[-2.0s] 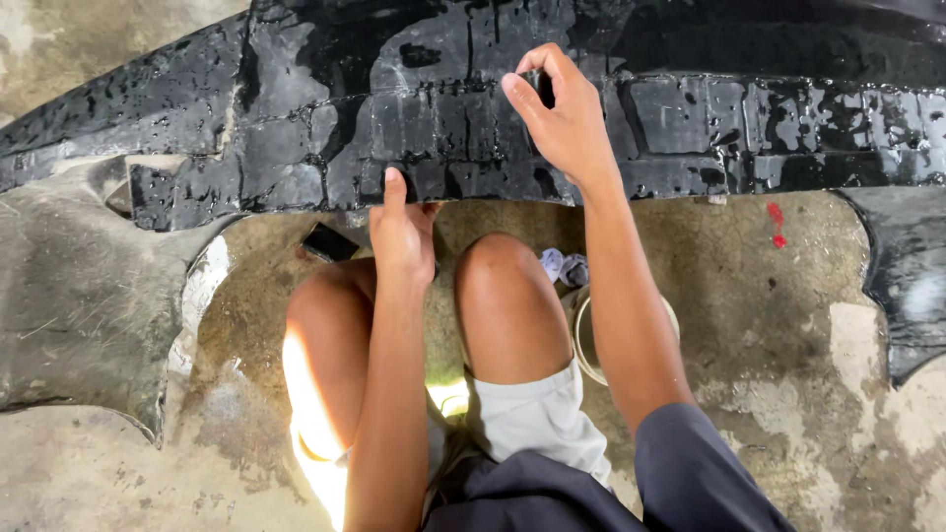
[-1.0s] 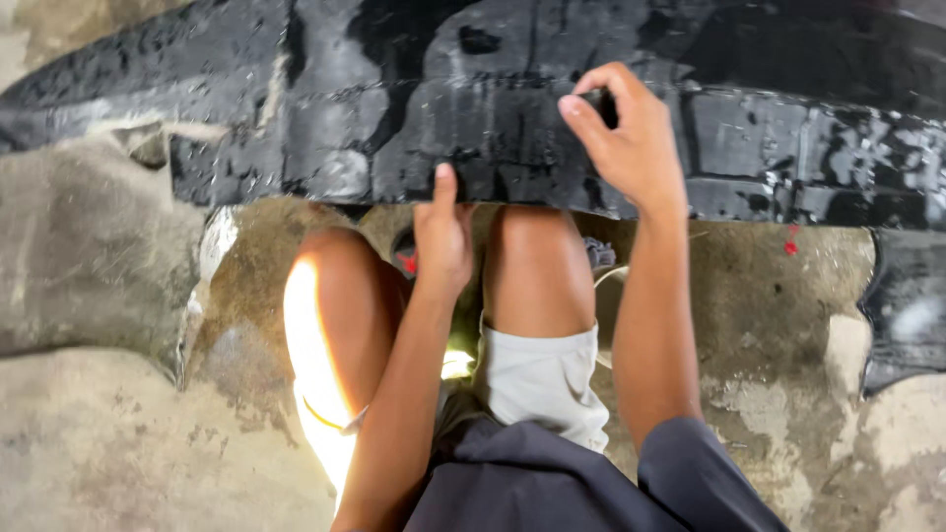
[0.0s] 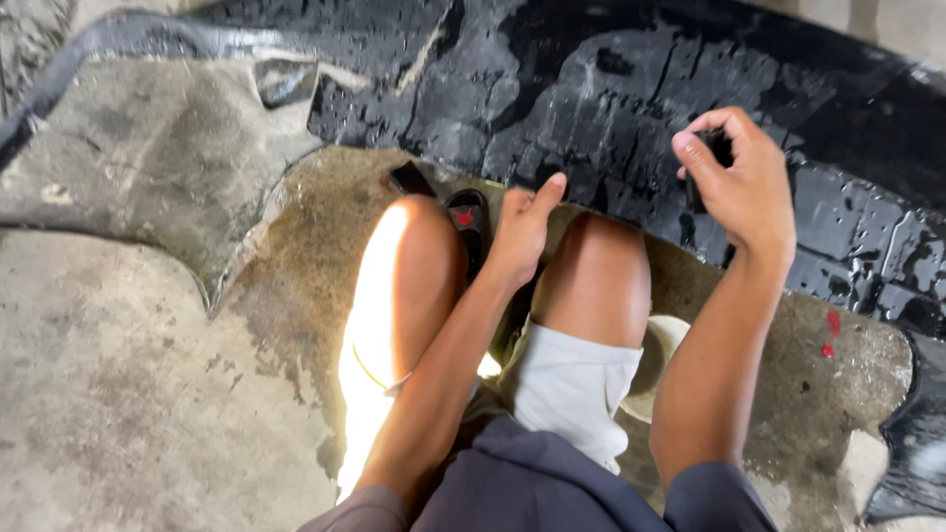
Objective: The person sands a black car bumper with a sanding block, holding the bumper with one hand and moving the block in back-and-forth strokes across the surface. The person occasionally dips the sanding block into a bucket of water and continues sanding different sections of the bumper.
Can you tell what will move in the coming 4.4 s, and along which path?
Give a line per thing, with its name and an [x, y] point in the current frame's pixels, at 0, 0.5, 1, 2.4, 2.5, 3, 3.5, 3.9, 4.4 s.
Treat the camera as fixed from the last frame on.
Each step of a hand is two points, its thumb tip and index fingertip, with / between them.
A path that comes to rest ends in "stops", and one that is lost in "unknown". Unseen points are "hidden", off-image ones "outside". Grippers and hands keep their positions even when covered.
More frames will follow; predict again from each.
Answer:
sanding block wrapped in black and yellow sandpaper: [709, 155] [705, 156] [698, 183] [678, 212] [689, 213] [682, 166] [653, 175] [649, 175] [621, 164]
left hand: [556, 179]/[543, 214] [562, 156]/[561, 184] [548, 167]/[556, 186] [635, 141]/[653, 119] [626, 157]/[644, 133] [657, 225]/[676, 117] [644, 221]/[669, 130] [633, 195]/[648, 131] [610, 145]/[611, 100]
right hand: [678, 139]/[691, 137] [676, 140]/[689, 140] [668, 170]/[686, 165] [641, 210]/[667, 197] [649, 208]/[670, 195] [750, 132]/[712, 111] [720, 146]/[673, 132] [727, 166]/[651, 132] [718, 213]/[683, 133]

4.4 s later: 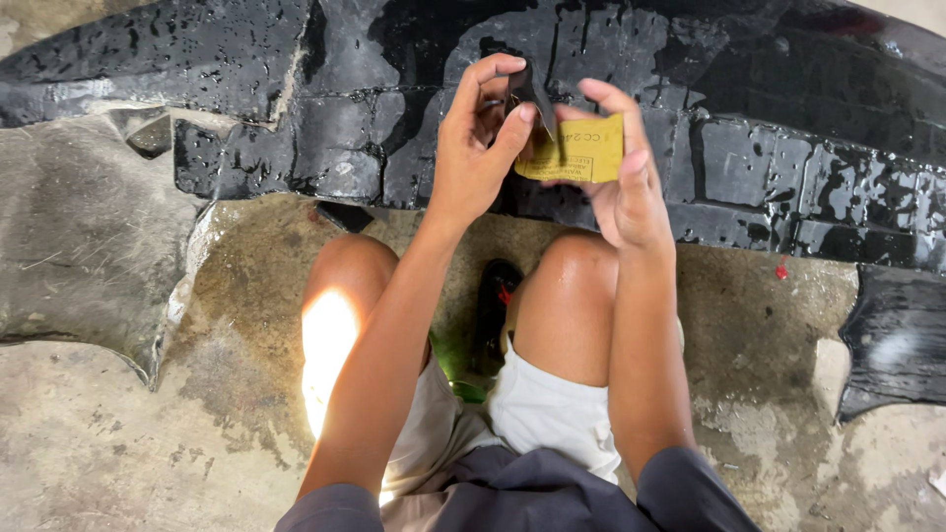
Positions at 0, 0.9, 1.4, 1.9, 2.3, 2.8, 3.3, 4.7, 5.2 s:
sanding block wrapped in black and yellow sandpaper: [544, 130] [552, 140] [552, 144] [572, 145] [560, 111] [543, 91] [511, 88] [507, 130] [485, 132]
left hand: [529, 112]/[519, 66] [542, 121]/[543, 95] [556, 138]/[551, 91] [542, 123]/[540, 96] [540, 107]/[523, 95] [522, 97]/[497, 74] [498, 102]/[489, 72] [507, 144]/[482, 108] [508, 152]/[491, 110]
right hand: [644, 161]/[597, 85] [542, 163]/[568, 92] [550, 146]/[598, 109] [565, 153]/[574, 105] outside outside [544, 113]/[559, 55] [585, 110]/[593, 97] [518, 116]/[549, 53]

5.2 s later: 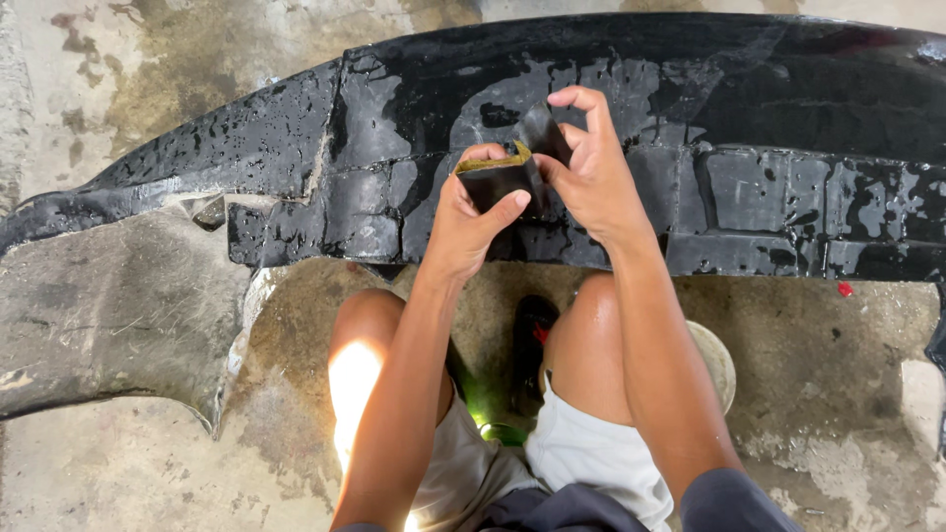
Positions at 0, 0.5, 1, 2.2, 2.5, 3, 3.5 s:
sanding block wrapped in black and yellow sandpaper: [503, 180] [497, 176] [496, 172] [547, 161] [557, 147] [566, 147] [576, 144]
left hand: [526, 197]/[507, 160] [524, 190]/[504, 157] [524, 185]/[503, 154] [530, 184]/[510, 125] [531, 165]/[522, 148] [547, 169]/[520, 127] [568, 181]/[535, 124]
right hand: [533, 163]/[556, 104] [554, 161]/[545, 149] [533, 175]/[547, 156] [565, 171]/[560, 148] [575, 154]/[584, 149] [578, 158]/[595, 120] [594, 162]/[614, 97]

